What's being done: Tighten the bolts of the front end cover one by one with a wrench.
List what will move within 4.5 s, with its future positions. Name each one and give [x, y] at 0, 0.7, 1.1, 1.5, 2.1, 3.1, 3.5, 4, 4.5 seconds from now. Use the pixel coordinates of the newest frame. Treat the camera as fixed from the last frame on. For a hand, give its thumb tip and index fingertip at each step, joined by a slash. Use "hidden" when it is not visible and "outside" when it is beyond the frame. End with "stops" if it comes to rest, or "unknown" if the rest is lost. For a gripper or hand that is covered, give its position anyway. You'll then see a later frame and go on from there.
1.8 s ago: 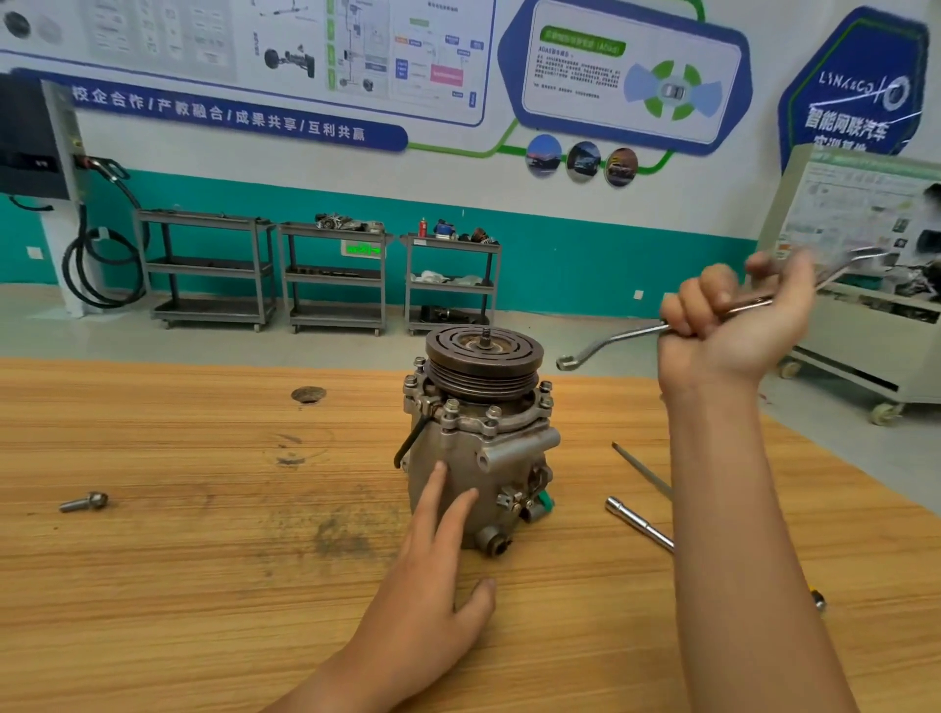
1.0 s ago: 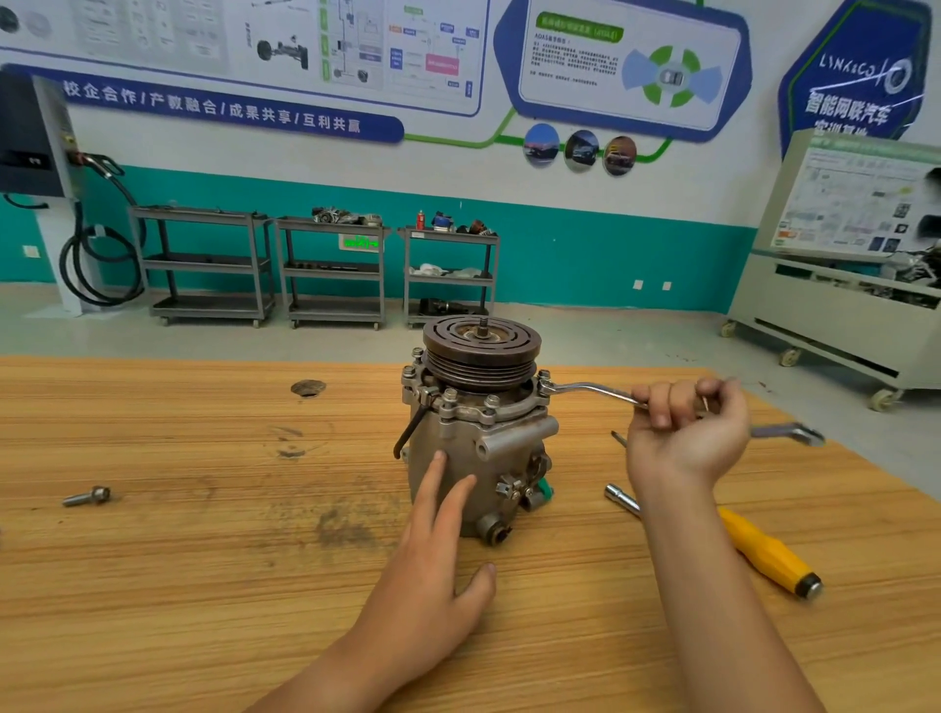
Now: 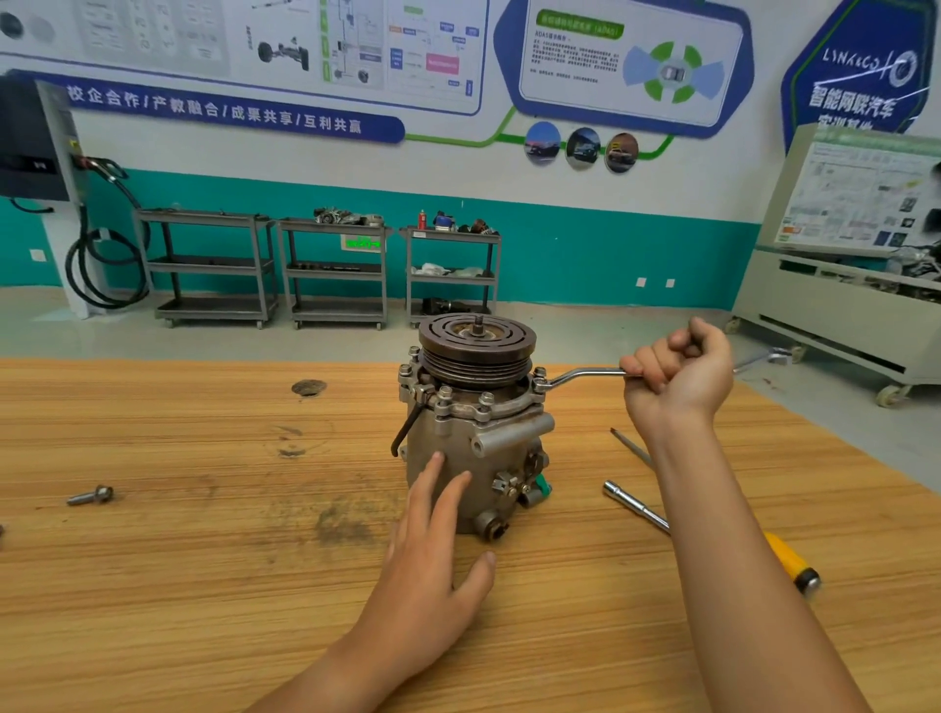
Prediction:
silver offset double ring wrench: [669, 370] [435, 434] [725, 334] [675, 361] [681, 390] [682, 310] [666, 343] [643, 335] [660, 381]
left hand: [496, 544]/[472, 459] [486, 548]/[467, 522] [496, 543]/[466, 463] [498, 545]/[464, 466] [500, 549]/[473, 456] [503, 553]/[482, 462] stops
right hand: [686, 327]/[681, 351] [413, 377]/[424, 423] [781, 293]/[765, 321] [713, 315]/[697, 347] [704, 340]/[698, 380] [659, 248]/[601, 314] [708, 300]/[689, 308] [657, 294]/[651, 301] [677, 350]/[680, 364]

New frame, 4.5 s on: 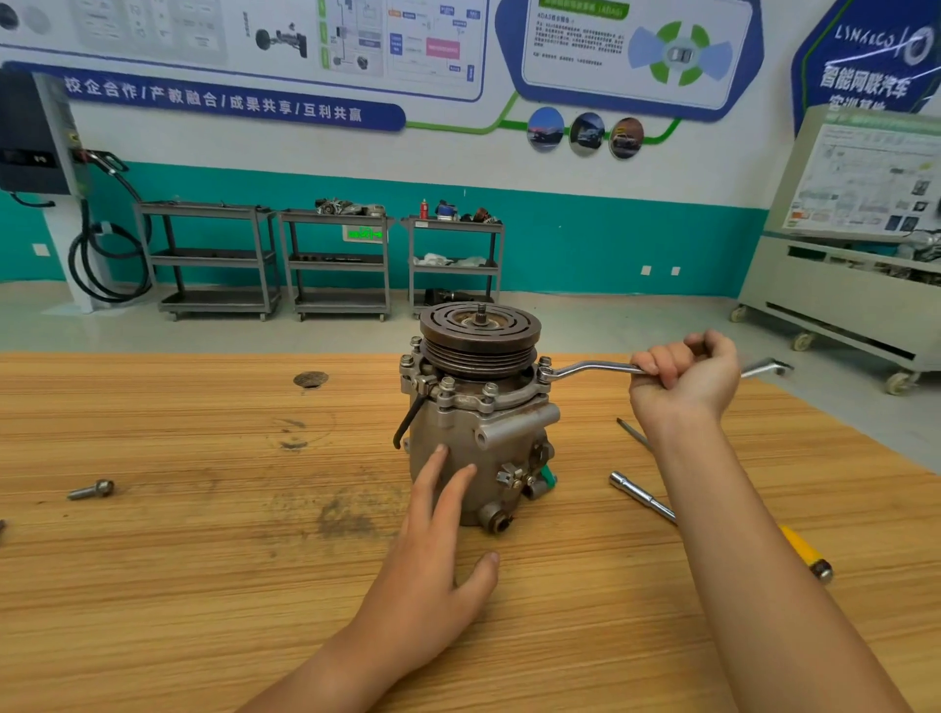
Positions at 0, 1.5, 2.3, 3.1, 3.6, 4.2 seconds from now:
silver offset double ring wrench: [669, 369] [700, 343] [684, 344] [679, 350] [669, 352] [620, 443]
right hand: [687, 337]/[690, 351] [731, 301]/[719, 278] [713, 296]/[694, 286] [709, 304]/[695, 301] [690, 316]/[689, 318] [589, 400]/[556, 429]

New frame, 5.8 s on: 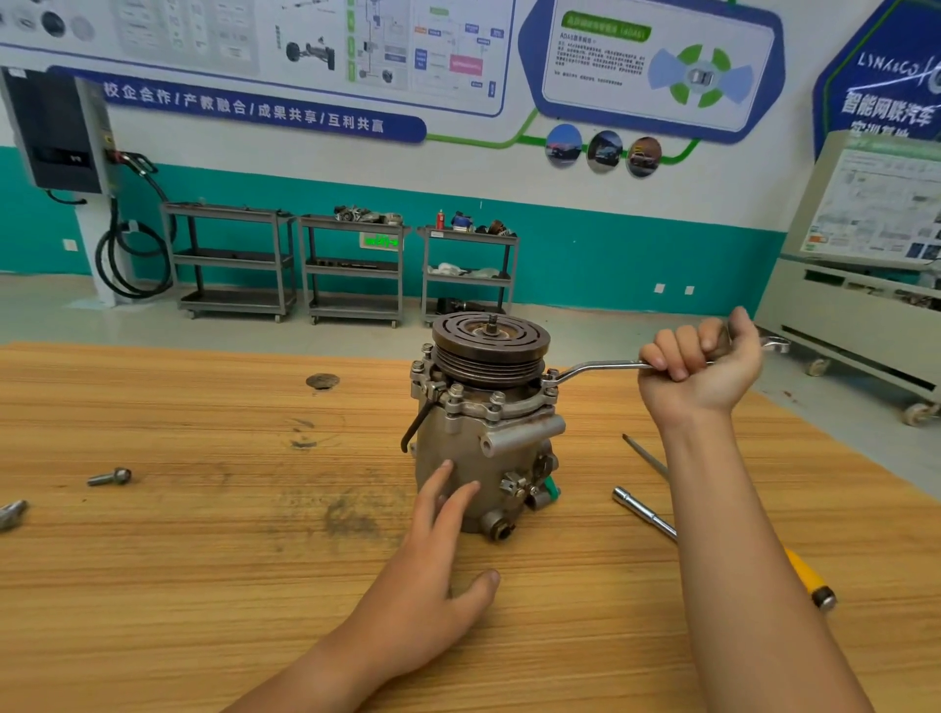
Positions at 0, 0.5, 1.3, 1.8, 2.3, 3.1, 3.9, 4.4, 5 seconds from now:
silver offset double ring wrench: [673, 363] [669, 451] [655, 453] [472, 459] [616, 318] [666, 373] [668, 453] [570, 487] [563, 474]
grey metal compressor with pulley: [485, 423] [483, 424] [485, 426] [483, 424] [485, 423] [484, 423] [485, 424] [486, 424] [463, 430]
left hand: [505, 567]/[490, 471] [507, 561]/[489, 469] [509, 560]/[491, 467] [497, 565]/[513, 522] [513, 563]/[491, 470] [511, 571]/[495, 478] [413, 417]/[409, 389] [395, 349]/[418, 344] [370, 356]/[402, 365]
right hand: [729, 309]/[712, 351] [730, 432]/[716, 457] [687, 392]/[639, 435] [427, 400]/[431, 457] [645, 231]/[590, 267] [713, 343]/[683, 354] [707, 389]/[639, 398] [553, 426]/[530, 435] [527, 409]/[517, 432]

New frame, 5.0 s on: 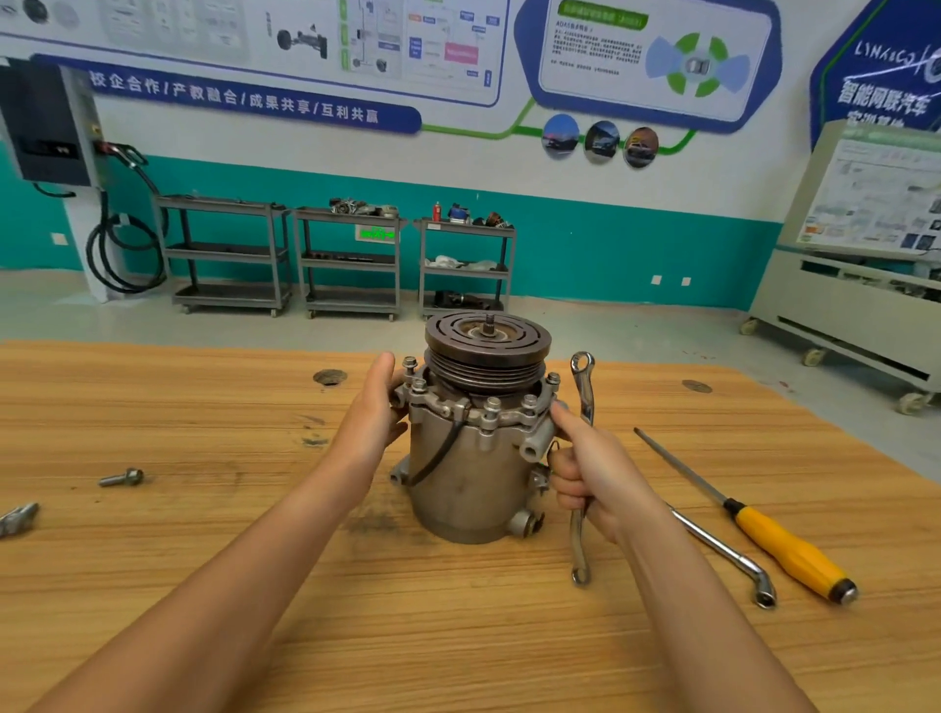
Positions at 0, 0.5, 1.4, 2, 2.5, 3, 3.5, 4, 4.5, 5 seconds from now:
silver offset double ring wrench: [582, 470] [711, 394] [674, 366] [645, 344] [642, 442] [441, 417] [695, 317] [641, 346] [627, 452] [466, 346]
left hand: [386, 353]/[416, 361] [471, 487]/[393, 370] [496, 460]/[413, 378] [460, 456]/[411, 386] [458, 455]/[408, 392] [464, 455]/[419, 387] [454, 458]/[403, 396] [453, 458]/[403, 396] [456, 461]/[408, 395] [455, 462]/[413, 384]
right hand: [545, 405]/[535, 429] [712, 339]/[689, 334] [679, 342]/[681, 334] [646, 324]/[648, 320] [643, 367]/[606, 362] [421, 364]/[436, 348] [714, 273]/[702, 265] [648, 325]/[652, 313] [638, 383]/[607, 370] [427, 299]/[439, 357]

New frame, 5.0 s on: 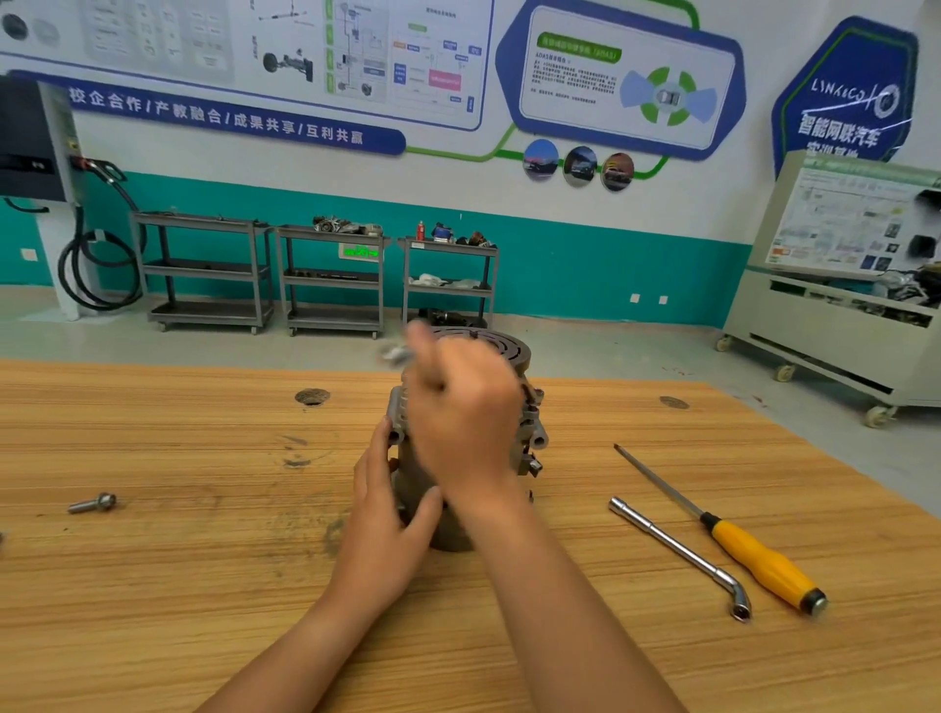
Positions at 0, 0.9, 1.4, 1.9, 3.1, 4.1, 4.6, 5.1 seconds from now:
silver offset double ring wrench: [448, 368] [647, 376] [654, 353] [659, 442] [661, 369] [679, 376] [690, 379] [662, 401]
right hand: [411, 323]/[422, 378] [684, 331]/[689, 371] [676, 306]/[680, 339] [678, 388]/[659, 436] [713, 326]/[705, 353] unknown

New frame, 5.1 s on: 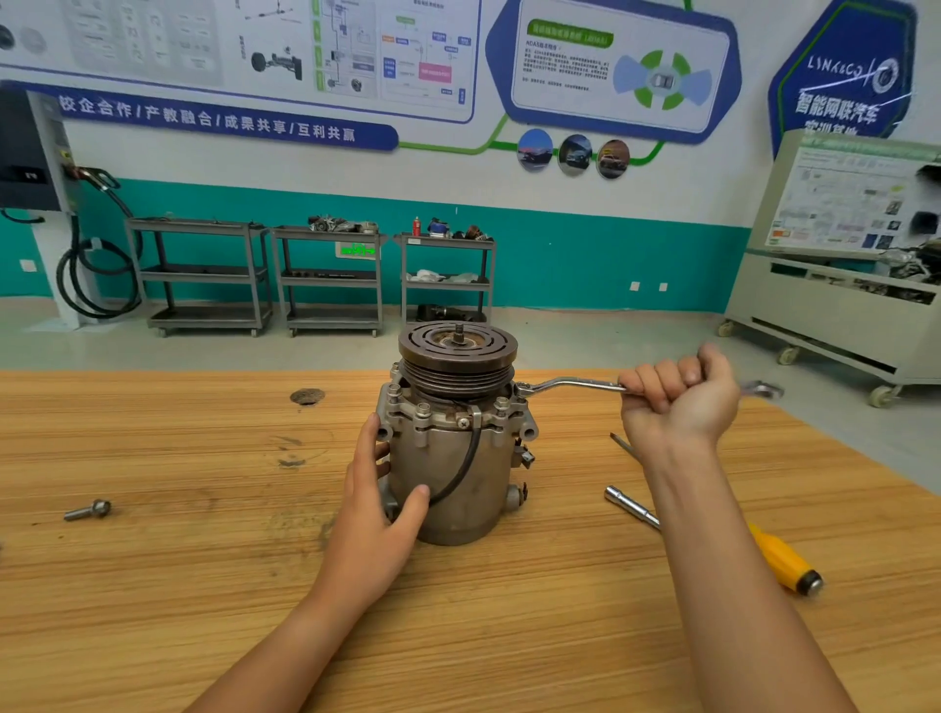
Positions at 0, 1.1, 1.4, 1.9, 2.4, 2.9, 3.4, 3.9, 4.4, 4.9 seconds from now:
silver offset double ring wrench: [650, 388] [743, 342] [667, 379] [682, 384] [658, 376] [656, 394] [658, 383] [649, 396] [476, 447] [770, 294]
left hand: [425, 476]/[372, 411] [430, 477]/[372, 410] [429, 477]/[370, 408] [428, 478]/[372, 410] [427, 478]/[371, 410] [427, 477]/[373, 409] [427, 477]/[373, 410] [425, 477]/[372, 409] [434, 475]/[400, 420] [429, 479]/[374, 410]
right hand: [698, 348]/[697, 383] [813, 285]/[799, 332] [735, 335]/[711, 372] [757, 337]/[732, 374] [720, 328]/[696, 367] [718, 351]/[694, 385] [713, 344]/[698, 377] [696, 363]/[694, 389] [424, 418]/[429, 473] [805, 236]/[771, 295]

